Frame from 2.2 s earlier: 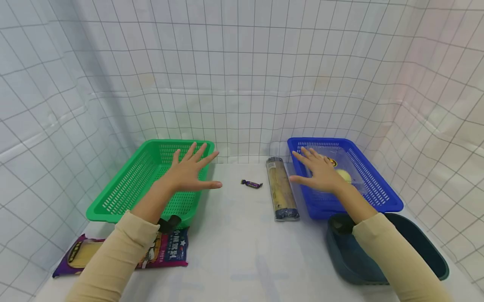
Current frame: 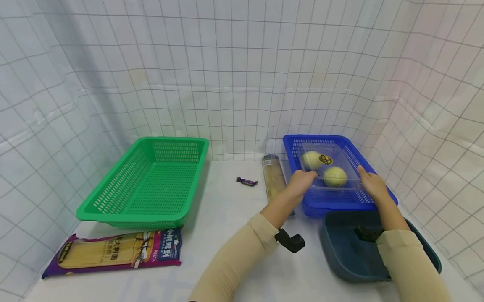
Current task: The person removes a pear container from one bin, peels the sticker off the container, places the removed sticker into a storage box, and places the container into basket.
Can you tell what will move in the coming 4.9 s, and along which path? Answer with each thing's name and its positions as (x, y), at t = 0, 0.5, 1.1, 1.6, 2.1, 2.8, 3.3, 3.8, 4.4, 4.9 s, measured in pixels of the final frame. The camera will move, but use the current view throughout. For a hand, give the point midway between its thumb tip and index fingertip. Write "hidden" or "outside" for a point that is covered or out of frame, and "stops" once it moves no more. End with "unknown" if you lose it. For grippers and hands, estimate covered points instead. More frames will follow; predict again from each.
clear plastic container with two pears: (325, 166) (326, 166) (325, 167) (328, 165) (329, 165) (329, 165) (330, 159) (333, 155) (330, 156) (327, 160)
black and yellow sticker: (325, 159) (326, 159) (325, 159) (327, 157) (327, 155) (328, 155) (331, 148) (333, 141) (328, 141) (324, 145)
right hand: (355, 170) (348, 180) (347, 180) (352, 174) (353, 167) (356, 164) (359, 164) (365, 161) (364, 157) (361, 160)

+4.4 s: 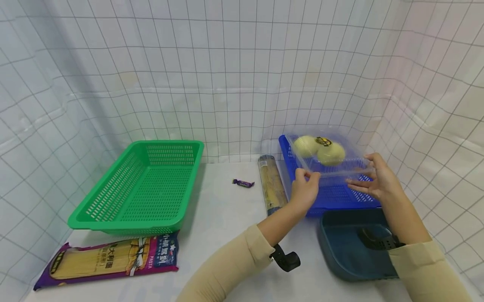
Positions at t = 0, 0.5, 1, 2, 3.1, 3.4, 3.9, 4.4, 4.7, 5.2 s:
clear plastic container with two pears: (326, 156) (323, 160) (318, 167) (292, 182) (261, 195) (258, 204) (249, 219) (245, 229) (245, 232) (245, 234)
black and yellow sticker: (324, 141) (320, 145) (316, 152) (291, 167) (261, 182) (258, 192) (249, 208) (244, 220) (245, 224) (245, 226)
left hand: (307, 175) (305, 185) (260, 157) (242, 159) (209, 189) (205, 201) (194, 220) (192, 234) (193, 239) (194, 241)
right hand: (360, 156) (357, 158) (354, 162) (329, 171) (298, 175) (293, 183) (283, 197) (276, 207) (274, 210) (272, 211)

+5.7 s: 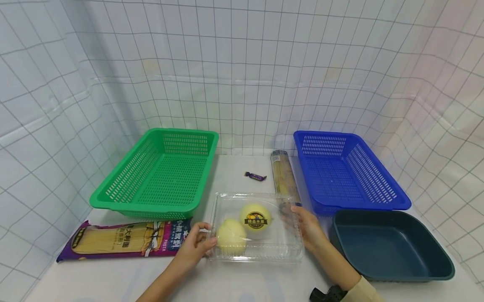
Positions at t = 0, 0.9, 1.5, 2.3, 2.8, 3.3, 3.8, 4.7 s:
black and yellow sticker: (256, 221) (256, 221) (256, 221) (255, 222) (256, 221) (259, 213) (279, 211) (329, 215)
right hand: (281, 207) (286, 203) (261, 220) (259, 224) (261, 223) (264, 219) (284, 217) (333, 221)

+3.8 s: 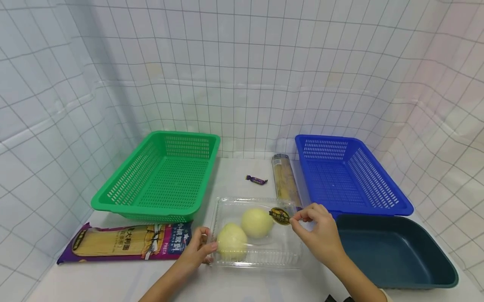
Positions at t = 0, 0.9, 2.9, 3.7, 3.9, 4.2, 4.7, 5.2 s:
black and yellow sticker: (280, 216) (330, 220) hidden (360, 248) stops
right hand: (285, 221) (334, 226) unknown

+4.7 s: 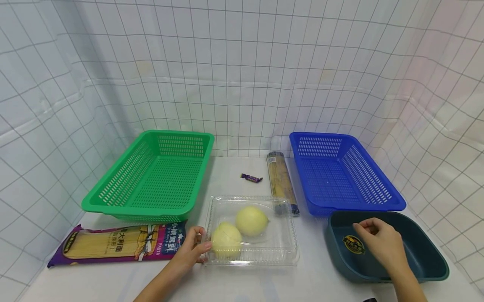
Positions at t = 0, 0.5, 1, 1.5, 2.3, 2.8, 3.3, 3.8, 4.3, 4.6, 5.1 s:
clear plastic container with two pears: (251, 231) (251, 231) (251, 231) (251, 231) (251, 230) (248, 229) (249, 232) (248, 247) (248, 255) (249, 253) (249, 250)
left hand: (201, 236) (201, 237) (201, 236) (201, 237) (202, 237) (200, 235) (197, 235) (195, 234) (194, 235) (194, 228) (190, 224)
right hand: (348, 226) (327, 222) (301, 226) (286, 222) (283, 224) (281, 223) (282, 223) (283, 225) (278, 237) stops

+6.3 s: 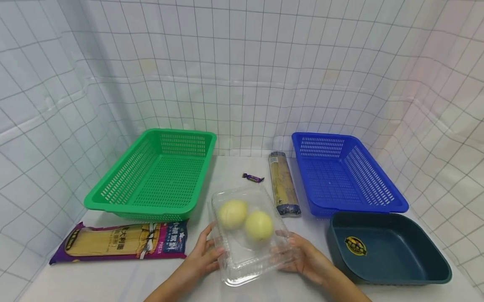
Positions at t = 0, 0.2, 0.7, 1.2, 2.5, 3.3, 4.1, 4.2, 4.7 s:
clear plastic container with two pears: (249, 232) (248, 232) (247, 233) (242, 225) (190, 185) (166, 169) (159, 168) (158, 170) (158, 178)
left hand: (211, 232) (212, 233) (209, 231) (200, 220) (148, 178) (127, 160) (120, 160) (120, 162) (125, 167)
right hand: (274, 234) (273, 236) (271, 241) (268, 234) (220, 199) (190, 175) (164, 178) (164, 179) (167, 177)

